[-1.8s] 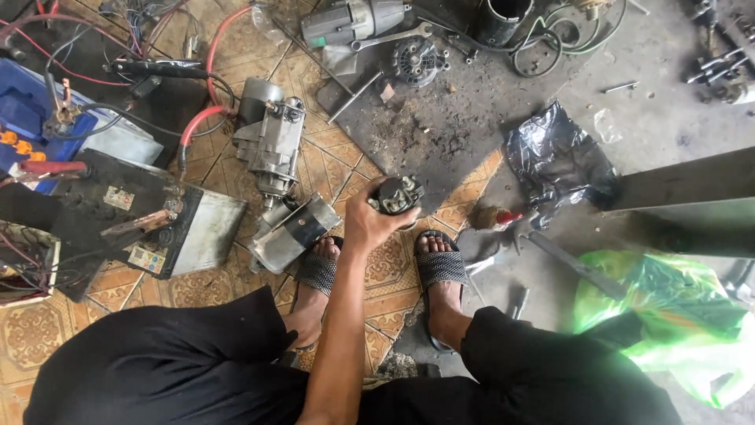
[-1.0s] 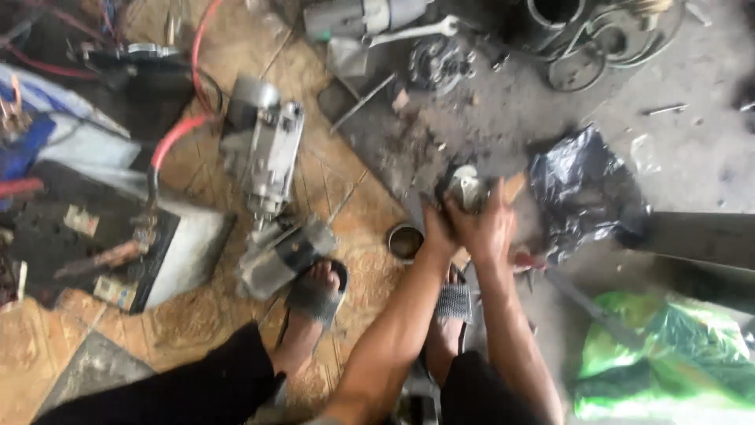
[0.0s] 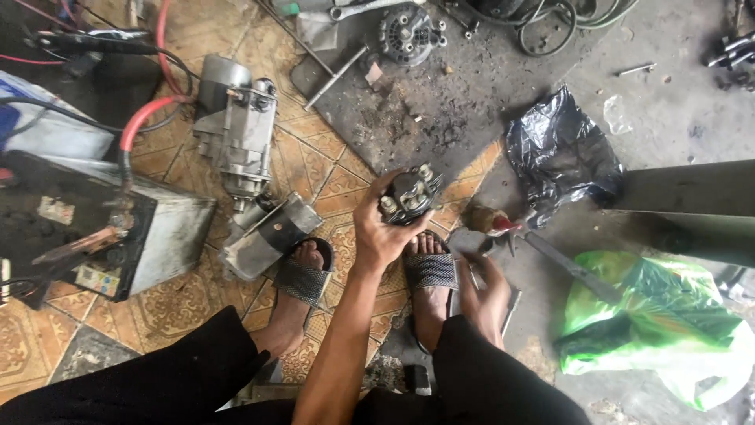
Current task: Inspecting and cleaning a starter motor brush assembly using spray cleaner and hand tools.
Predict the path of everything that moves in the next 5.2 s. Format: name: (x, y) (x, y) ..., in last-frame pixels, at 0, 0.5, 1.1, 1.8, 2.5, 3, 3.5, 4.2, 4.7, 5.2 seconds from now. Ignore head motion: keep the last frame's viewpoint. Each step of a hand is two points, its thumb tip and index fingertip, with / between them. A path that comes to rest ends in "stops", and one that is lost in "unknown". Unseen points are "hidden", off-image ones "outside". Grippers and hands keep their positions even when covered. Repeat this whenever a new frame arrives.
black-capped starter solenoid: (408, 196) (397, 213) (396, 215) (395, 216) (392, 214) (392, 215) (392, 214) (400, 214) (405, 213) hidden
gray and teal screwdriver: hidden hidden (574, 228) (447, 221) (442, 220) (445, 219) (441, 222) (421, 207) stops
left hand: (438, 214)/(406, 173) (413, 227)/(397, 193) (413, 230)/(395, 199) (407, 232)/(395, 196) (406, 233)/(395, 197) (406, 233)/(394, 198) (407, 233)/(395, 197) (405, 214)/(411, 203) (424, 219)/(424, 210) (419, 214)/(416, 204)
right hand: (453, 261)/(461, 255) (424, 248)/(435, 224) (587, 269)/(575, 209) (463, 232)/(465, 219) (453, 223)/(465, 224) (459, 223)/(465, 217) (452, 223)/(460, 218) (424, 232)/(427, 195) (443, 225)/(420, 193) (431, 221)/(428, 181)

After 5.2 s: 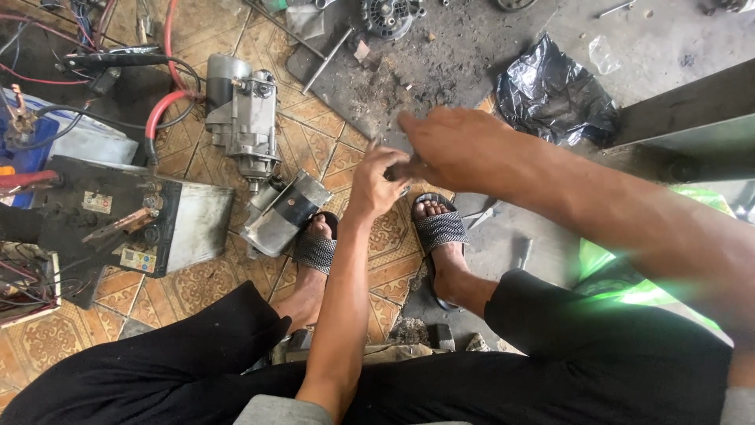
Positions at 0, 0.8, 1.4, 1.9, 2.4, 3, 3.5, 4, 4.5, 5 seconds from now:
dark metal pliers: (480, 216) (480, 216) (485, 223) (488, 228) (488, 200) (465, 172) (450, 171) (449, 165) (451, 165) (454, 171)
left hand: (414, 176)/(409, 166) (420, 180)/(418, 172) (430, 175)/(427, 177) (433, 172)/(431, 171) (432, 171)/(427, 168) (426, 175)/(423, 177) (433, 175)/(425, 174) (427, 176)/(418, 174) (431, 174)/(426, 171) (425, 172)/(425, 177)
right hand: (414, 161)/(408, 128) (419, 164)/(399, 145) (496, 235)/(494, 220) (485, 230)/(490, 225) (470, 205)/(476, 191) (456, 172)/(465, 168) (433, 173)/(448, 171) (439, 164)/(449, 161) (440, 163)/(454, 154) (439, 170)/(454, 166)

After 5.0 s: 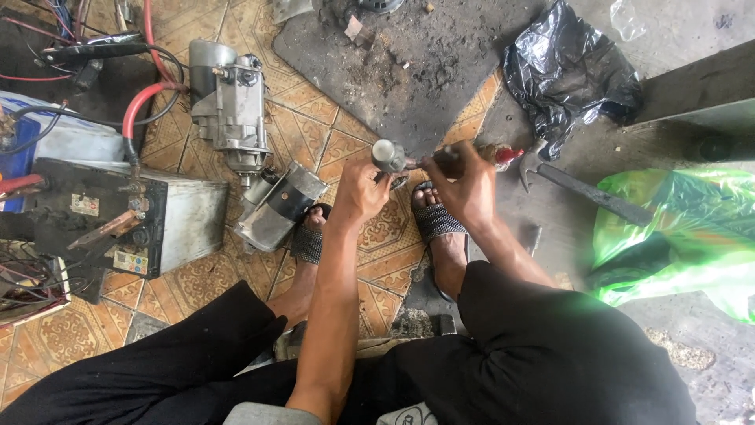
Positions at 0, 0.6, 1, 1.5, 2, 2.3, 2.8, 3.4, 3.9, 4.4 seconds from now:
gray and teal screwdriver: (388, 156) (388, 160) (393, 159) (396, 154) (403, 150) (396, 161) (389, 158) (390, 149) (384, 131) (378, 131)
dark metal pliers: (441, 159) (435, 156) (433, 156) (439, 154) (473, 149) (464, 163) (435, 159) (446, 158) (450, 159) (444, 185)
left hand: (404, 165)/(403, 171) (421, 174)/(399, 166) (412, 171)/(405, 171) (406, 163)/(405, 169) (410, 168)/(410, 166) (418, 169)/(405, 172) (421, 170)/(402, 164) (416, 166)/(407, 163) (419, 162)/(407, 157) (410, 160)/(401, 152)
right hand: (423, 161)/(440, 155) (417, 160)/(435, 156) (413, 160)/(431, 154) (425, 156)/(439, 148) (453, 147)/(471, 145) (442, 163)/(461, 158) (416, 162)/(433, 158) (430, 155)/(444, 156) (438, 156)/(445, 160) (442, 195)/(446, 183)

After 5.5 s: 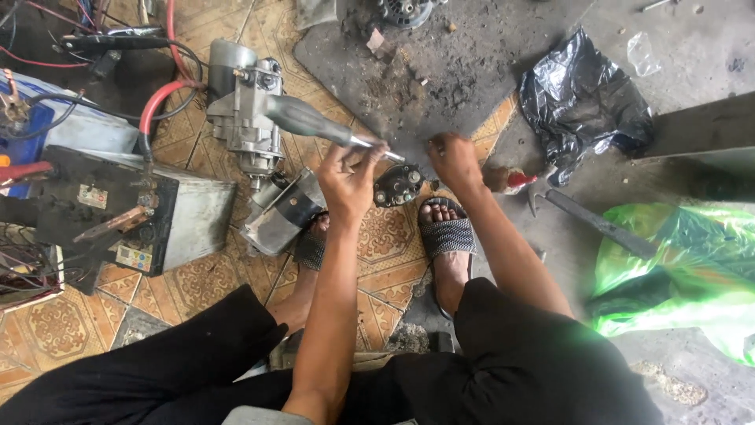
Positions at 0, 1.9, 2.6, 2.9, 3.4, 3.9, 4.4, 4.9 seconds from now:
black-capped starter solenoid: (398, 185) (391, 189) (387, 188) (382, 187) (387, 185) (392, 167) (395, 153) (387, 158)
gray and teal screwdriver: (321, 125) (400, 165) (406, 163) (404, 156) (406, 170) (363, 175) (360, 155) (350, 161)
dark metal pliers: (434, 146) hidden hidden hidden (464, 66) (422, 138) (398, 126) (392, 113)
left hand: (383, 146)/(373, 139) (404, 171)/(399, 150) (395, 176)/(401, 154) (394, 174)/(400, 153) (393, 174)/(401, 162) (391, 166)/(382, 171) (370, 164)/(380, 154) (372, 160)/(372, 150)
right hand: (431, 147)/(432, 144) (392, 186)/(405, 122) (397, 148)/(379, 117) (396, 144)/(381, 115) (438, 127)/(423, 65) (426, 120)/(424, 112) (399, 135)/(391, 118) (394, 126)/(386, 105)

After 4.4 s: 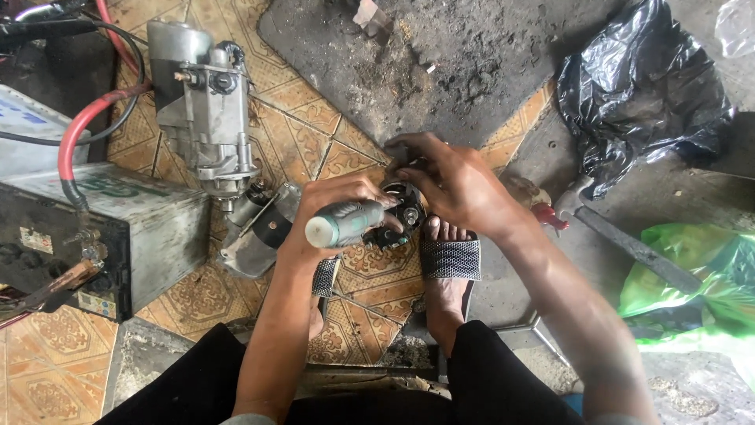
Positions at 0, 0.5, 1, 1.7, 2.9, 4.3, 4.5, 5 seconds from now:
black-capped starter solenoid: (398, 218) (387, 218) (384, 221) (382, 223) (388, 225) (387, 229) (386, 228) (390, 222)
gray and teal screwdriver: (350, 222) (338, 221) (336, 221) (338, 221) (350, 224) (357, 213) (356, 213) (344, 205)
dark metal pliers: (405, 161) (396, 145) (387, 159) (407, 176) (389, 183) (396, 186) (394, 184) (445, 165)
left hand: (363, 241)/(377, 213) (368, 217)/(367, 206) (367, 215)/(360, 222) (370, 218)/(364, 221) (368, 238)/(371, 206) (374, 207)/(378, 210) (377, 209)/(380, 207) (380, 219)/(382, 204)
right hand: (405, 174)/(394, 150) (398, 164)/(387, 133) (388, 174)/(373, 143) (413, 186)/(399, 167) (412, 190)/(401, 179) (409, 193)/(406, 190) (413, 192)/(406, 180) (438, 169)/(454, 144)

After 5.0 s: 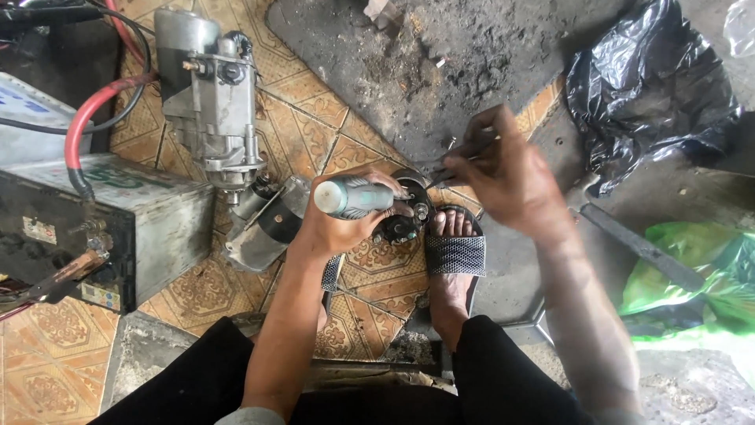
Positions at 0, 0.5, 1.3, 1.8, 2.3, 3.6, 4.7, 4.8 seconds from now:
gray and teal screwdriver: (357, 197) (361, 201) (367, 201) (364, 191) (351, 185) stops
dark metal pliers: (460, 159) (448, 166) (440, 163) (463, 157) (459, 177) (462, 146) (436, 160) (431, 162)
left hand: (393, 213)/(396, 197) (397, 209)/(399, 201) (399, 207)/(399, 200) (401, 203)/(395, 202) stops
right hand: (453, 163)/(470, 138) (433, 177)/(449, 154) (429, 171)/(437, 143) (446, 173)/(462, 151) (459, 190)/(456, 177) (438, 151)/(486, 94) (419, 181)/(425, 164) (416, 183)/(421, 165)

